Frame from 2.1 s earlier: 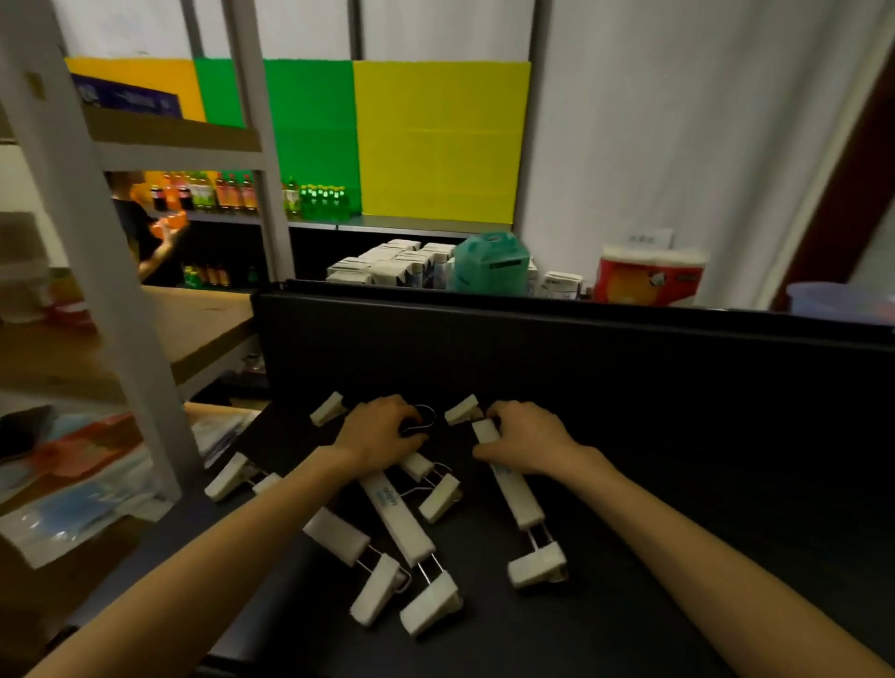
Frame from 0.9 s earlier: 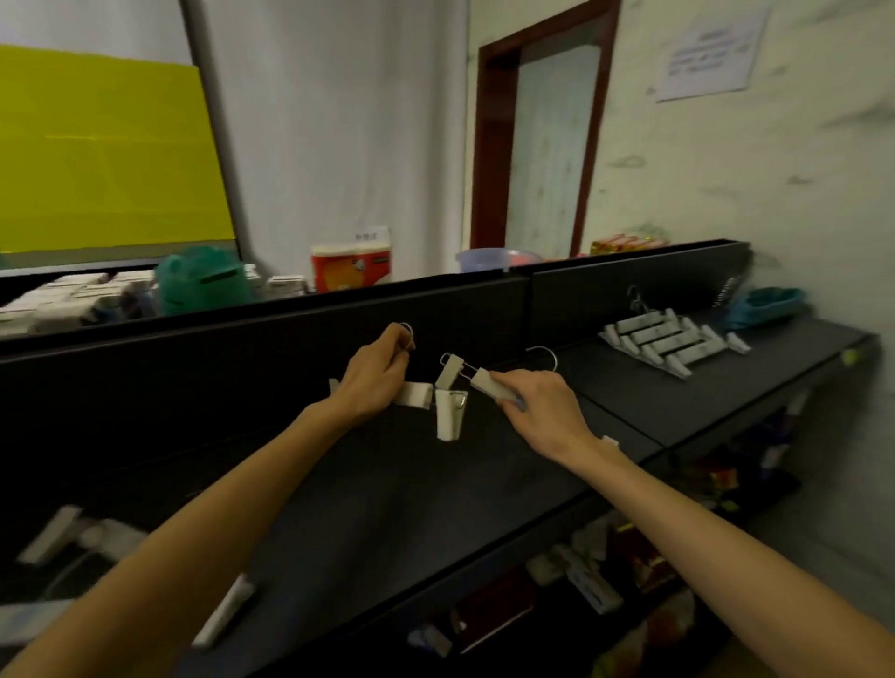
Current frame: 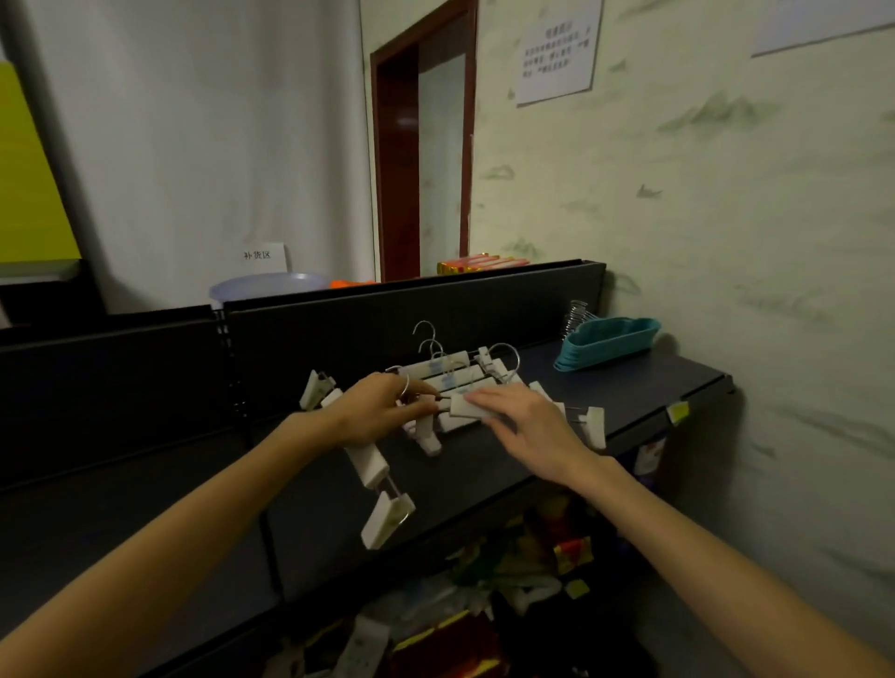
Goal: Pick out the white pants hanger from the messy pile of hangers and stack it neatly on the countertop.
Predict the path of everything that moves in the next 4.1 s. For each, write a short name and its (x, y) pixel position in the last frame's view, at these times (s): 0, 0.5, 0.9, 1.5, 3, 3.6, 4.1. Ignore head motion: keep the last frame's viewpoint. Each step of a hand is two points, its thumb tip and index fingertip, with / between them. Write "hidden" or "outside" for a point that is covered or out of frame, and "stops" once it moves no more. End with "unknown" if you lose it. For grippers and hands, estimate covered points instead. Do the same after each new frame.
white pants hanger with clips: (496, 408) (519, 382) (536, 404) (527, 429) (523, 423) stops
white pants hanger with clips: (354, 443) (397, 429) (433, 481) (420, 518) (497, 405) (485, 352) (474, 360)
left hand: (434, 402)/(440, 394) (440, 381)/(446, 381) (460, 414)/(463, 414) (454, 450)/(447, 447) (499, 352)/(478, 371) (421, 370)/(411, 356) (412, 373)/(406, 368)
right hand: (487, 417)/(466, 389) (571, 373)/(568, 353) (575, 400)/(566, 392) (569, 408)/(558, 402) (573, 384)/(559, 376) (544, 337)/(534, 340) (532, 348)/(523, 345)

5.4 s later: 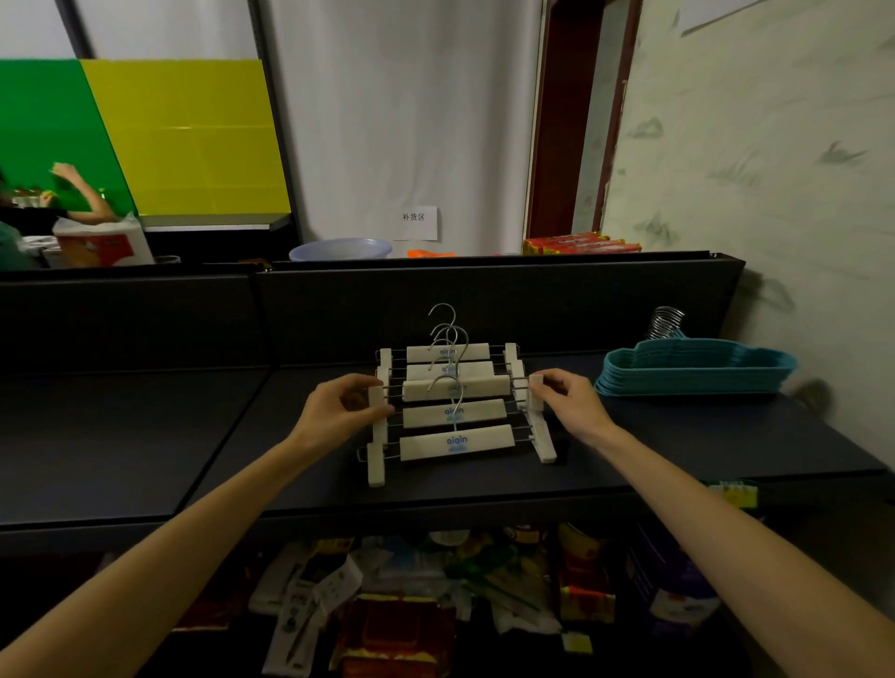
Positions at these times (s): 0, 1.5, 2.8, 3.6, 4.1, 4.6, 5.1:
white pants hanger with clips: (456, 389) (455, 412) hidden hidden (459, 417) stops
white pants hanger with clips: hidden hidden outside outside outside (68, 416) (317, 336)
white pants hanger with clips: hidden hidden outside outside outside outside (220, 350)
left hand: (392, 417)/(381, 385) (395, 431)/(370, 393) outside outside outside (68, 373)/(99, 356) (282, 317)/(291, 315)
right hand: (532, 385)/(527, 379) (526, 427)/(544, 388) outside outside outside (181, 446)/(198, 446) (421, 384)/(433, 344)

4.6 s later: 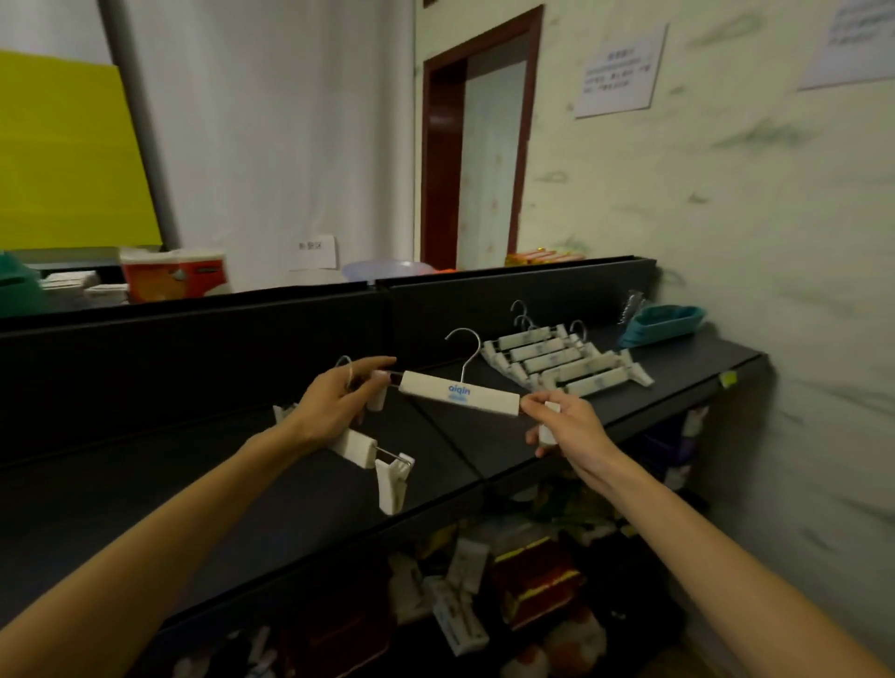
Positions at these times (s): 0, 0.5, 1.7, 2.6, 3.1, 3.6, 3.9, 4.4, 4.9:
white pants hanger with clips: (459, 393) (567, 312) (547, 326) (558, 343) (564, 350) (563, 353) stops
white pants hanger with clips: (336, 438) (470, 340) (503, 351) (519, 377) (525, 389) (530, 390) (534, 393) (537, 393) (510, 346)
left hand: (385, 373)/(395, 357) (501, 309)/(499, 308) (514, 329)/(505, 335) (563, 369)/(511, 344) (572, 388)/(515, 344) (573, 385)/(519, 346) (581, 382)/(527, 361) (590, 373)/(524, 363) (530, 300)/(501, 298)
right hand: (528, 401)/(524, 403) (628, 333)/(622, 309) (581, 321)/(574, 314) (594, 337)/(585, 330) (598, 340)/(590, 334) (601, 342)/(590, 339) (602, 343)/(591, 341) (607, 347)/(595, 336) (624, 306)/(610, 303)

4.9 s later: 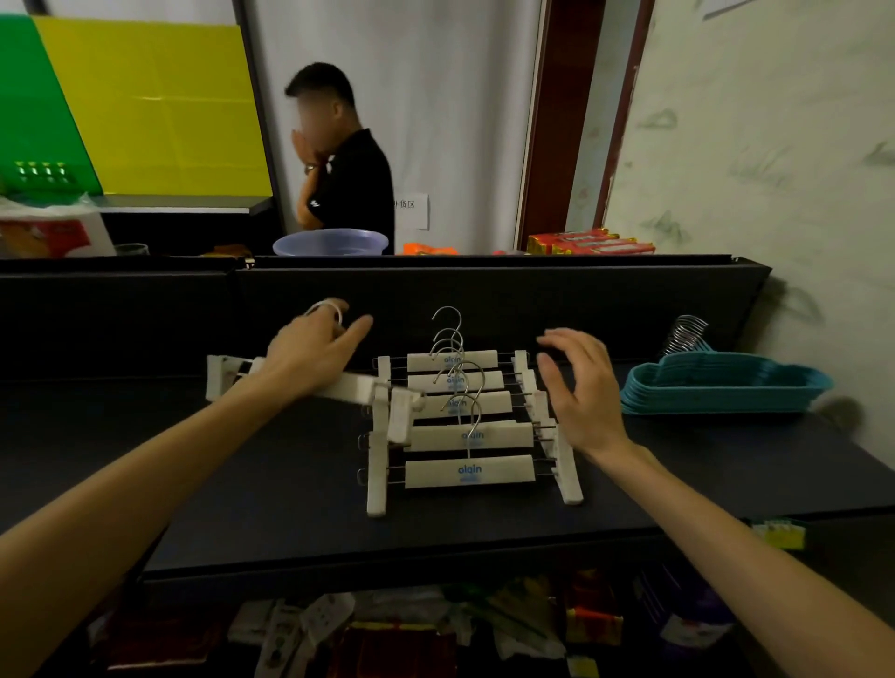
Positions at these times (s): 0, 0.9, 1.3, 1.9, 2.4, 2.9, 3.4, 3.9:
white pants hanger with clips: (313, 382) (455, 320) (454, 338) (457, 355) (456, 373) stops
left hand: (366, 319)/(348, 307) (391, 301)/(391, 298) (375, 343)/(384, 325) (381, 348)/(388, 332) (407, 391)/(397, 356) (392, 405)/(376, 361) (402, 424)/(372, 380) (400, 415)/(379, 366)
right hand: (546, 356)/(540, 342) (532, 314)/(522, 312) (527, 329)/(518, 330) (528, 352)/(520, 350) (530, 371)/(524, 358) (543, 370)/(550, 354) (547, 392)/(550, 385) (597, 413)/(605, 399)

